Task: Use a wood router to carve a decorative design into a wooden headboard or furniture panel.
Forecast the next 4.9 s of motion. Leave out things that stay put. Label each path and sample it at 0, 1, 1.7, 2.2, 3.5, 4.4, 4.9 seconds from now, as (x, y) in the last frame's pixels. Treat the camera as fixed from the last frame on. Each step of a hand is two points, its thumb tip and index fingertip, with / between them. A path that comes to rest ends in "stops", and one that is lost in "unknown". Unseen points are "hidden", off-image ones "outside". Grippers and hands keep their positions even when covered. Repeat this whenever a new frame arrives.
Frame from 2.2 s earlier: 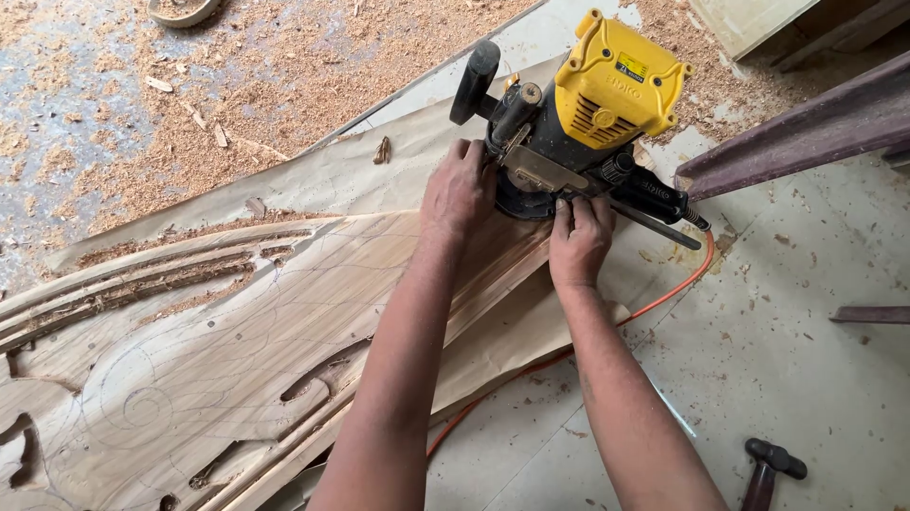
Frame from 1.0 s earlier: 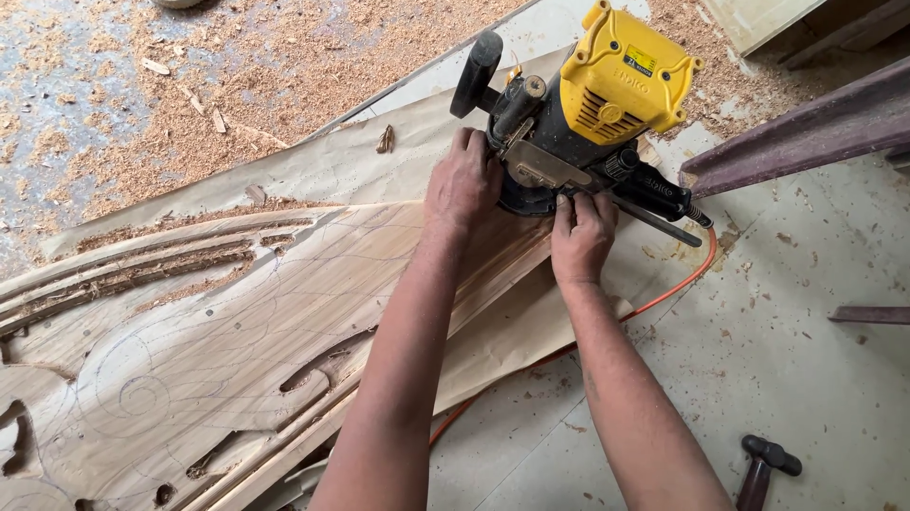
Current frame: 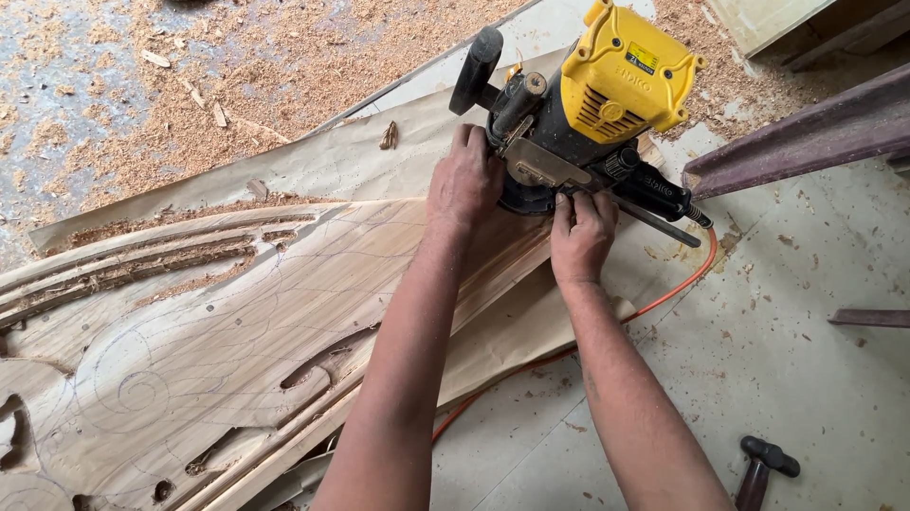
yellow and black wood router: (580, 122) (576, 120) (575, 116) (573, 114) (565, 109) (564, 123) (573, 122)
left hand: (498, 160)/(484, 140) (496, 157)/(480, 138) (494, 158)/(478, 135) (492, 155)/(478, 133) (484, 142)/(477, 127) (484, 161)/(474, 138) (479, 157)/(477, 134)

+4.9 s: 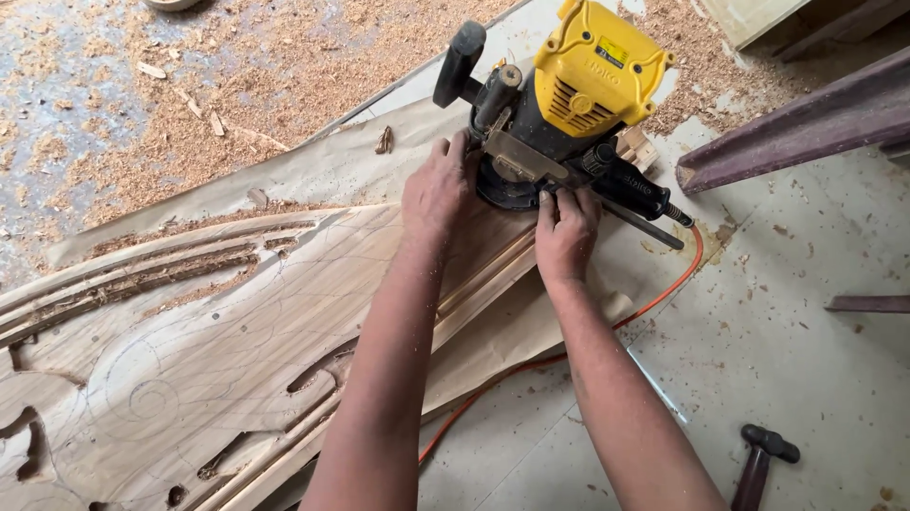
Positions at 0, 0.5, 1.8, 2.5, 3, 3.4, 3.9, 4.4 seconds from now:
yellow and black wood router: (557, 121) (558, 118) (563, 124) (567, 126) (568, 129) (571, 130) (575, 131) (579, 133)
left hand: (466, 158)/(463, 135) (466, 161)/(463, 135) (475, 162)/(468, 139) (478, 165)/(469, 142) (480, 159)/(470, 143) stops

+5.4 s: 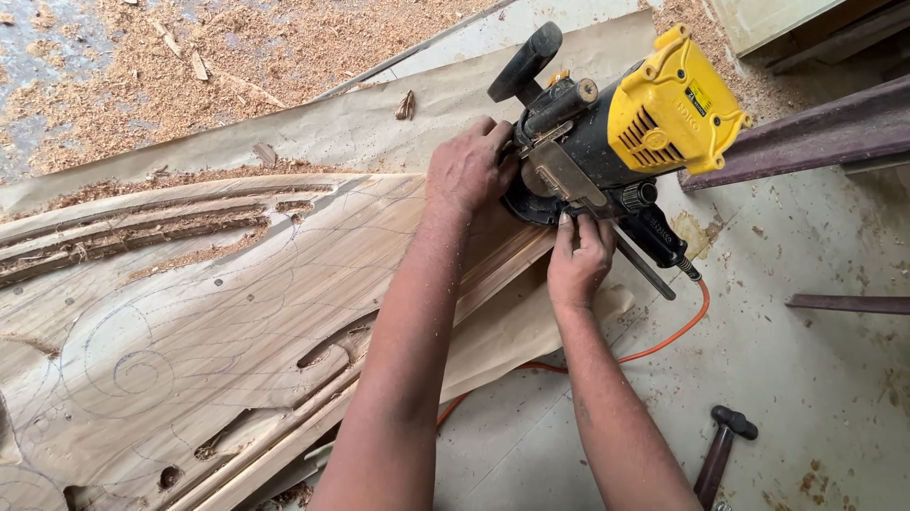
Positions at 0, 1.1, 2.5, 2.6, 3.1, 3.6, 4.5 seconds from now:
yellow and black wood router: (614, 143) (615, 152) (615, 158) (614, 159) (616, 163) stops
left hand: (516, 158)/(506, 136) (517, 169)/(512, 135) (514, 172)/(511, 137) (514, 172)/(511, 136) (515, 176)/(508, 141) stops
right hand: (563, 218)/(569, 217) (563, 225)/(567, 222) (557, 236)/(560, 230) (555, 235)/(560, 227) (553, 240)/(557, 232) (549, 244)/(552, 235) (540, 253)/(549, 244)

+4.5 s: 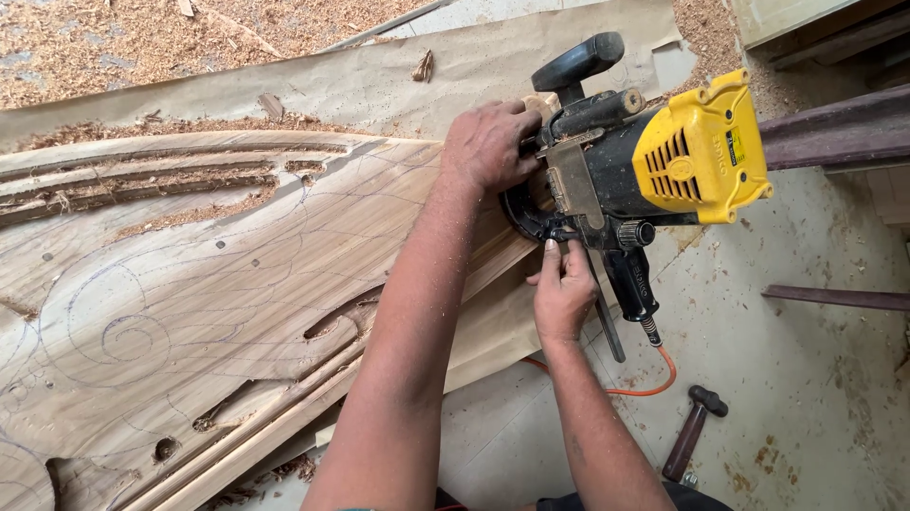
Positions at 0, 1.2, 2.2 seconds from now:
right hand: (549, 243)/(556, 235) (535, 255)/(558, 242) (521, 264)/(555, 248)

